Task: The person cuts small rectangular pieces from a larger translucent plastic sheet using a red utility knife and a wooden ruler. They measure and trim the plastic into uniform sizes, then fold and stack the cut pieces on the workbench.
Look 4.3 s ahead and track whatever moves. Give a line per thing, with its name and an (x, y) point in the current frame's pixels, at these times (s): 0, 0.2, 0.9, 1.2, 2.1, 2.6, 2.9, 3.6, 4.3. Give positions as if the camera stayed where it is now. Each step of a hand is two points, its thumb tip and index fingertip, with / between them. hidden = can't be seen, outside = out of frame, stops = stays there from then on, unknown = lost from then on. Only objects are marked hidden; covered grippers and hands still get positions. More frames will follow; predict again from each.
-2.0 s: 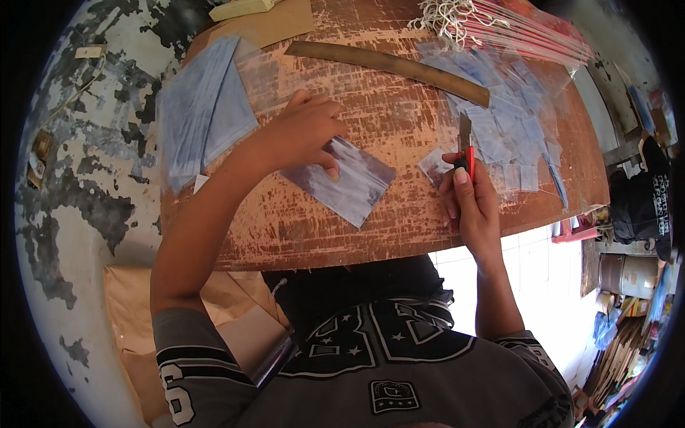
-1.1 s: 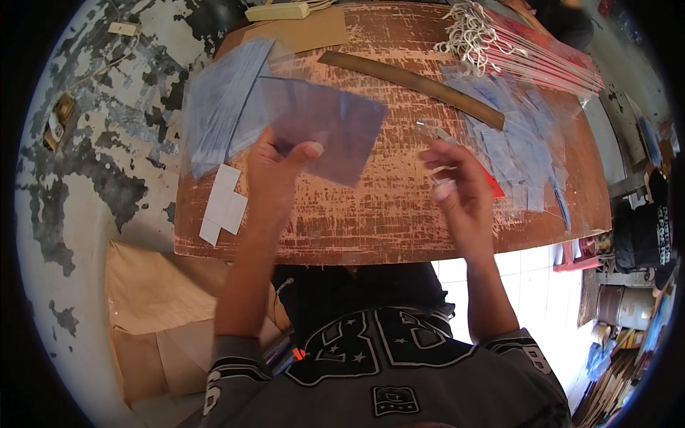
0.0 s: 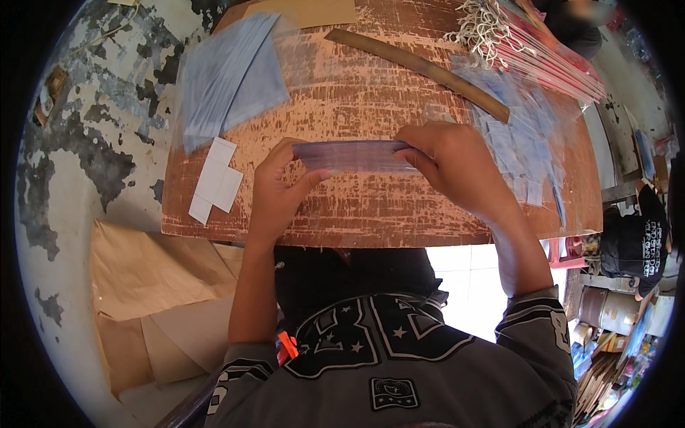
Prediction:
small stack of rectangular translucent plastic sheets: (353, 155) (353, 165) (351, 169) (351, 168) (353, 170) (354, 169) (353, 168) (351, 122) (360, 130)
left hand: (326, 171)/(316, 155) (327, 174)/(321, 166) (327, 180)/(321, 172) (326, 181)/(321, 173) (329, 183)/(322, 172) (331, 184)/(323, 172) (330, 184)/(323, 177) (298, 114)/(319, 116) (358, 107)/(358, 114)
right hand: (404, 154)/(405, 146) (404, 162)/(404, 155) (403, 172)/(408, 163) (403, 172)/(410, 164) (409, 170)/(410, 164) (410, 169)/(412, 164) (409, 167)/(410, 163) (391, 146)/(383, 144) (379, 157)/(364, 153)

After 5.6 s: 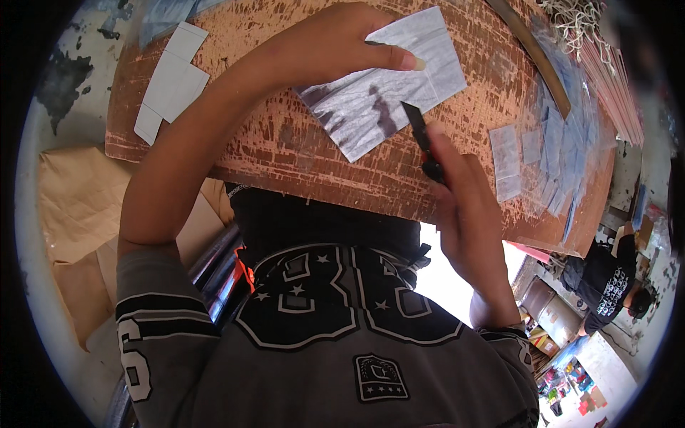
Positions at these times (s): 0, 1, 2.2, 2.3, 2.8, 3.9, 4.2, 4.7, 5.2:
small stack of rectangular translucent plastic sheets: (382, 83) (384, 85) (385, 85) (385, 86) (385, 86) (385, 83) (383, 82) (392, 51) (411, 89)
red utility knife: (425, 148) (402, 147) (406, 155) (406, 157) (411, 166) (419, 181) (426, 183) (540, 131) (545, 148)
left hand: (413, 71)/(392, 59) (413, 70)/(401, 54) (415, 70)/(399, 51) (415, 70)/(400, 51) (416, 71)/(397, 51) (415, 70)/(396, 51) (416, 68)/(402, 54) (409, 35)/(396, 28) (393, 97)/(382, 60)
right hand: (442, 187)/(438, 129) (424, 194)/(397, 130) (437, 199)/(403, 137) (437, 201)/(405, 140) (442, 211)/(411, 148) (446, 213)/(418, 157) (450, 210)/(434, 160) (537, 141)/(553, 118) (481, 124)/(507, 68)

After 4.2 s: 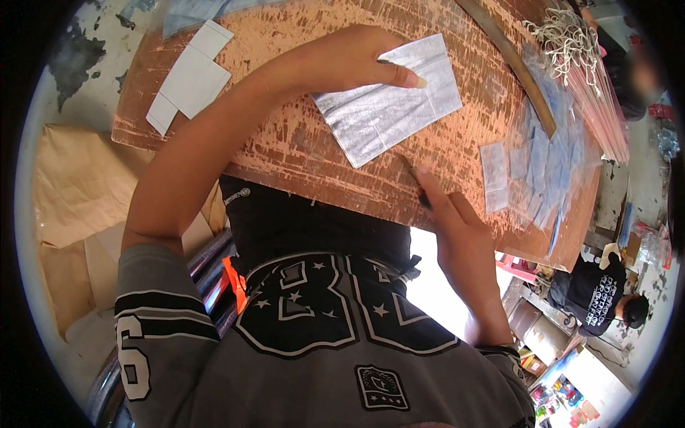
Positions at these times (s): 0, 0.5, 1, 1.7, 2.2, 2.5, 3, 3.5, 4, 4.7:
small stack of rectangular translucent plastic sheets: (387, 100) (398, 72) (418, 103) (399, 139) (403, 149) (413, 160) (417, 164) (406, 165) (414, 175) (353, 84)
red utility knife: (422, 194) (527, 150) (524, 159) stops
left hand: (418, 88)/(406, 76) (415, 58)/(402, 51) (402, 109)/(393, 77) (386, 165)/(371, 130) (375, 171)/(370, 137) (383, 170)/(381, 147) (387, 174)/(382, 151) (374, 186)/(370, 157) (388, 195)/(369, 166) (273, 74)/(281, 41)
right hand: (443, 219)/(430, 172) (524, 159)/(539, 137) (475, 134)/(498, 88) (429, 149)/(417, 137) (424, 153)/(414, 134) (428, 156)/(414, 134) (425, 160)/(410, 139) (416, 161)/(405, 139) (419, 163)/(410, 137) (416, 147)/(408, 115)

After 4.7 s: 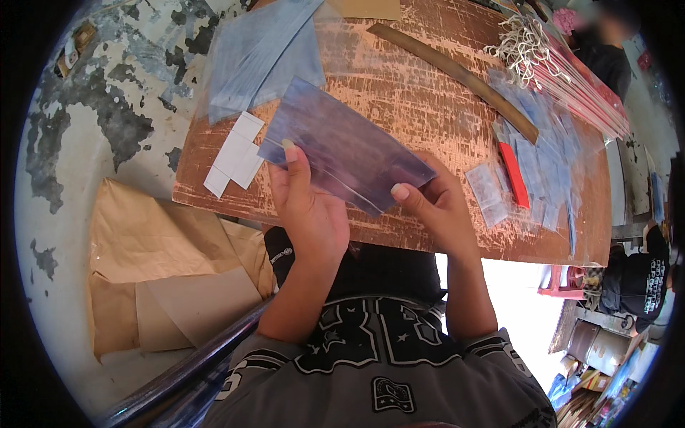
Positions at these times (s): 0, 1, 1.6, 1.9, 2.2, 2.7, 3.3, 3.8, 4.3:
small stack of rectangular translucent plastic sheets: (342, 148) (351, 145) (351, 147) (357, 136) (349, 138) (342, 145) (346, 159) (353, 150) (359, 149)
left hand: (291, 149)/(293, 128) (300, 146)/(315, 125) (309, 145)/(319, 122) (329, 148)/(336, 124) (322, 146)/(329, 122) (317, 150)/(321, 126) (315, 167)/(326, 143) (311, 158)/(337, 136) (312, 156)/(355, 143)
right hand: (395, 181)/(389, 161) (394, 178)/(385, 176) (396, 183)/(388, 179) (397, 178)/(392, 172) (389, 186)/(391, 175) (372, 205)/(375, 188) (363, 221)/(361, 208) (363, 212)/(352, 222) (364, 212)/(356, 218)

